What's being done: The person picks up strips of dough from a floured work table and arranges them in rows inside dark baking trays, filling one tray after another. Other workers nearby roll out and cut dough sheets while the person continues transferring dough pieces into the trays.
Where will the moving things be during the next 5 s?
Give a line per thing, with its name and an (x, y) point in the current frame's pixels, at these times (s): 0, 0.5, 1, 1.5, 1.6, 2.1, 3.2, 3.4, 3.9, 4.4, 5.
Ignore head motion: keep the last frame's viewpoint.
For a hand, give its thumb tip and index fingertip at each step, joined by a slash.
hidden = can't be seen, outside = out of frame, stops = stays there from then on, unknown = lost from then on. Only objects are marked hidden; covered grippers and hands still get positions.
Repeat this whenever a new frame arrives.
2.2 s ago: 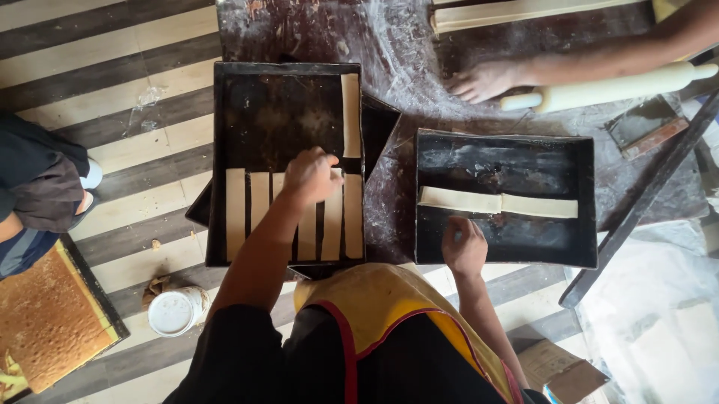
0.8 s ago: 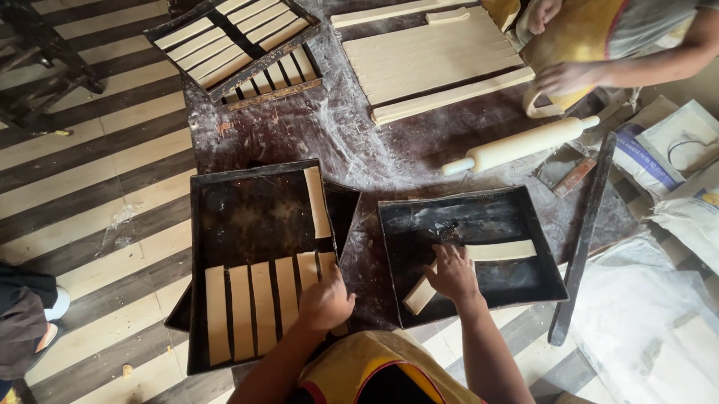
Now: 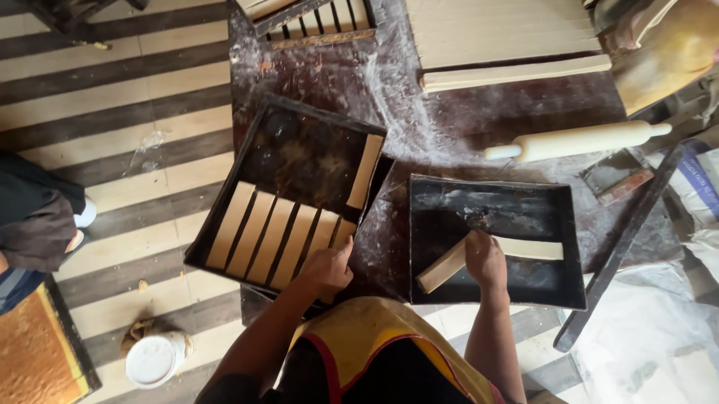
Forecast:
dark rectangular baking tray: (290, 195) (295, 199) (297, 196) (299, 198) (299, 199) (290, 195) (287, 224) stops
pale dough strip: hidden hidden hidden hidden hidden hidden (415, 251) (380, 212) (362, 206) (359, 212) (359, 212)
pale dough strip: hidden hidden hidden hidden hidden hidden hidden hidden hidden (341, 194) (352, 182)
left hand: (346, 270)/(346, 234) (331, 273)/(341, 240) (309, 279)/(328, 248) (191, 239)/(177, 231) (204, 250)/(194, 238) (199, 244)/(190, 226) (312, 237)/(308, 207) (366, 253)/(367, 214) (349, 224)/(344, 211) (333, 225)/(332, 208) (348, 195)/(344, 178)
right hand: (468, 239)/(478, 228) (474, 244)/(480, 231) (473, 242)/(481, 232) (474, 242)/(482, 232) (474, 242)/(482, 234) (474, 244)/(482, 238) (421, 248)/(420, 235) (399, 192)/(403, 176) (376, 182)/(376, 181) (362, 175)/(364, 161) (469, 230)/(480, 220)

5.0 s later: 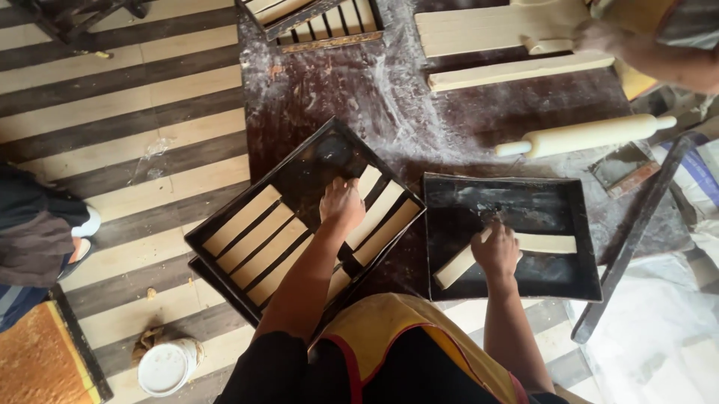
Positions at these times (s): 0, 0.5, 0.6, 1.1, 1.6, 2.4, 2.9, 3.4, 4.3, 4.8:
pale dough strip: (374, 214) (385, 200) (386, 203) (373, 220) stops
pale dough strip: (362, 186) (349, 203) (349, 203) (360, 191) (362, 192) (358, 207) stops
pale dough strip: hidden hidden hidden hidden hidden (398, 212) (339, 196) (345, 191) stops
left hand: (358, 200)/(353, 183) (375, 219)/(374, 199) (372, 220)/(373, 201) (367, 213)/(360, 197) (352, 210)/(348, 193) (392, 247)/(389, 204) (328, 214)/(324, 205) (325, 205)/(318, 193) (336, 210)/(326, 187) (320, 197)/(315, 177)
right hand: (479, 232)/(490, 221) (485, 238)/(493, 225) (486, 238)/(495, 226) (485, 239)/(493, 233) (482, 237)/(489, 232) (416, 193)/(417, 185) (360, 172)/(362, 168) (367, 161)/(367, 144) (486, 248)/(489, 236) (486, 251)/(481, 234)

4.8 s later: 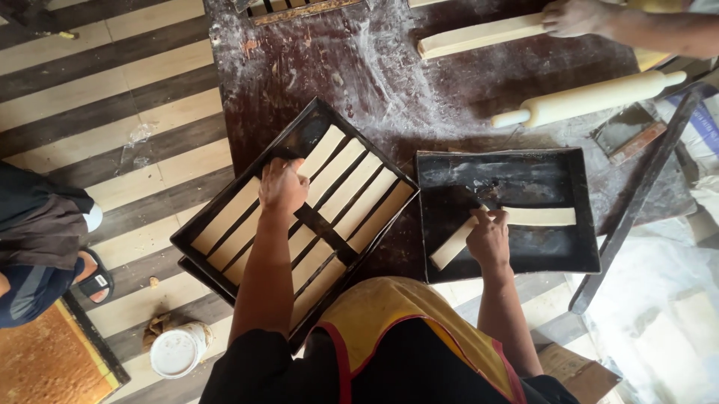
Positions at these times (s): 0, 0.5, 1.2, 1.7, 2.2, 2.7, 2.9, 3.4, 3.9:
pale dough strip: hidden hidden (419, 249) (298, 159) (306, 144) (301, 134) (300, 137) (293, 140) (293, 140)
left hand: (305, 180)/(299, 159) (304, 177)/(294, 158) (391, 250)/(391, 215) (287, 192)/(274, 176) (302, 170)/(298, 163) (293, 161)/(292, 153) (281, 171)/(284, 162) (258, 191)/(253, 182) (231, 272)/(219, 270)
right hand: (479, 226)/(473, 209) (475, 224)/(475, 212) (436, 237)/(434, 233) (349, 143)/(355, 106) (425, 200)/(418, 194) (418, 237)/(414, 226) (413, 241)/(408, 229) (394, 249)/(403, 209) (370, 222)/(408, 196)

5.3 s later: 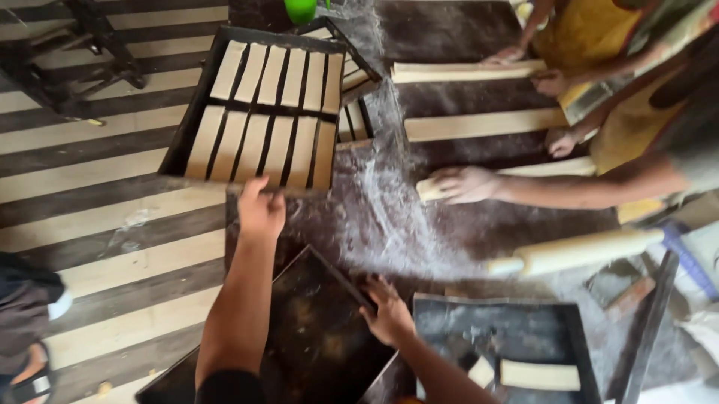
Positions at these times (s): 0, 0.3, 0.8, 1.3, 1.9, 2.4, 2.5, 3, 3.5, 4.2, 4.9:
dark rectangular baking tray: (263, 110) (283, 65) (288, 94) stops
dark rectangular baking tray: (297, 341) (319, 278) (294, 297) (271, 363) (313, 381) outside outside outside outside outside (261, 390)
stack of dough strips: (480, 374) (480, 374) (480, 374) (480, 374) (480, 374) (480, 374) (480, 374) (480, 374) (480, 374) outside (437, 388)
stack of dough strips: (539, 376) (539, 376) (539, 376) (539, 376) (539, 376) (533, 380) (528, 378) (520, 383) outside hidden hidden
left hand: (263, 179)/(259, 182) (294, 111)/(287, 118) (315, 154)/(315, 156) (208, 391)/(167, 381) (257, 399)/(257, 396) outside outside outside outside outside outside
right hand: (361, 309)/(362, 285) (370, 299)/(370, 287) (371, 298)/(374, 280) (375, 288)/(376, 270) outside/(415, 401) (540, 387)/(564, 387) (549, 385)/(571, 387) (546, 393)/(556, 396) outside (467, 386)/(477, 376) (450, 377)/(466, 366)

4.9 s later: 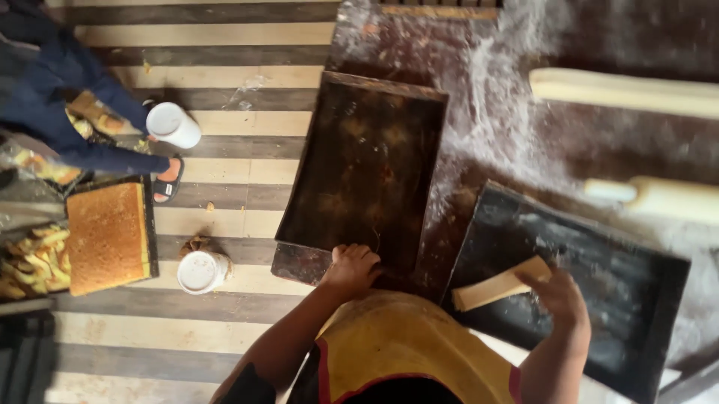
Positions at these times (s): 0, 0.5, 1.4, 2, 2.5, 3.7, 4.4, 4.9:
dark rectangular baking tray: (364, 173) (354, 192) (361, 202) stops
stack of dough strips: (501, 284) (498, 293) (385, 244) (394, 250) (379, 256) (386, 256) (386, 266) (385, 272)
left hand: (380, 274)/(376, 259) (356, 266)/(342, 269) (381, 254)/(374, 242) (381, 274)/(369, 267) (394, 214)/(390, 209) (400, 193)/(394, 187) (423, 207)/(413, 184) (413, 223)/(405, 189)
right hand: (519, 275)/(539, 277) (510, 295)/(505, 268) (395, 219)/(400, 199) (412, 229)/(417, 217) (407, 221)/(411, 213) (411, 216)/(419, 209) (401, 252)/(409, 244) (406, 252)/(407, 244)

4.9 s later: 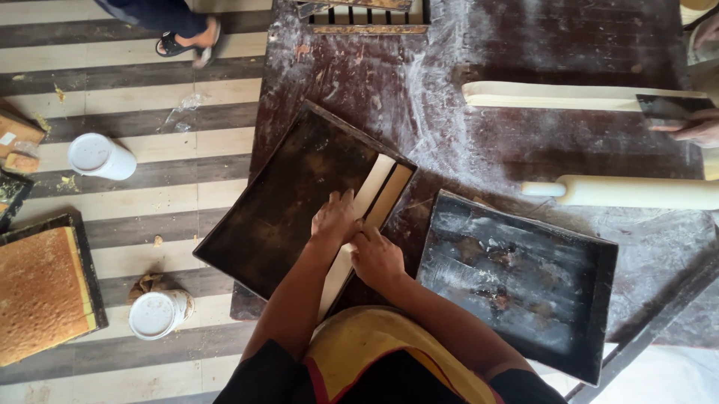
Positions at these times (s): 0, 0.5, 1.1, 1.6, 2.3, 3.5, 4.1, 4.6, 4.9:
stack of dough strips: (337, 276) (329, 288) (333, 278) (323, 280) (330, 270) (334, 278) (318, 275) (317, 280) (320, 284)
pale dough strip: hidden hidden hidden hidden hidden (279, 190) (299, 146) (302, 146) (305, 154)
left hand: (359, 223)/(347, 190) (311, 215)/(306, 201) (342, 200)/(333, 183) (332, 195)/(316, 173) (315, 183)/(311, 169) (270, 212)/(252, 203) (284, 170)/(277, 149) (288, 176)/(277, 156) (280, 199)/(262, 183)
right hand: (354, 254)/(355, 245) (342, 252)/(345, 244) (351, 248)/(356, 238) (327, 242)/(331, 236) (349, 236)/(354, 230) (307, 199)/(307, 170) (339, 245)/(343, 231) (340, 244)/(342, 230) (342, 246)/(341, 241)

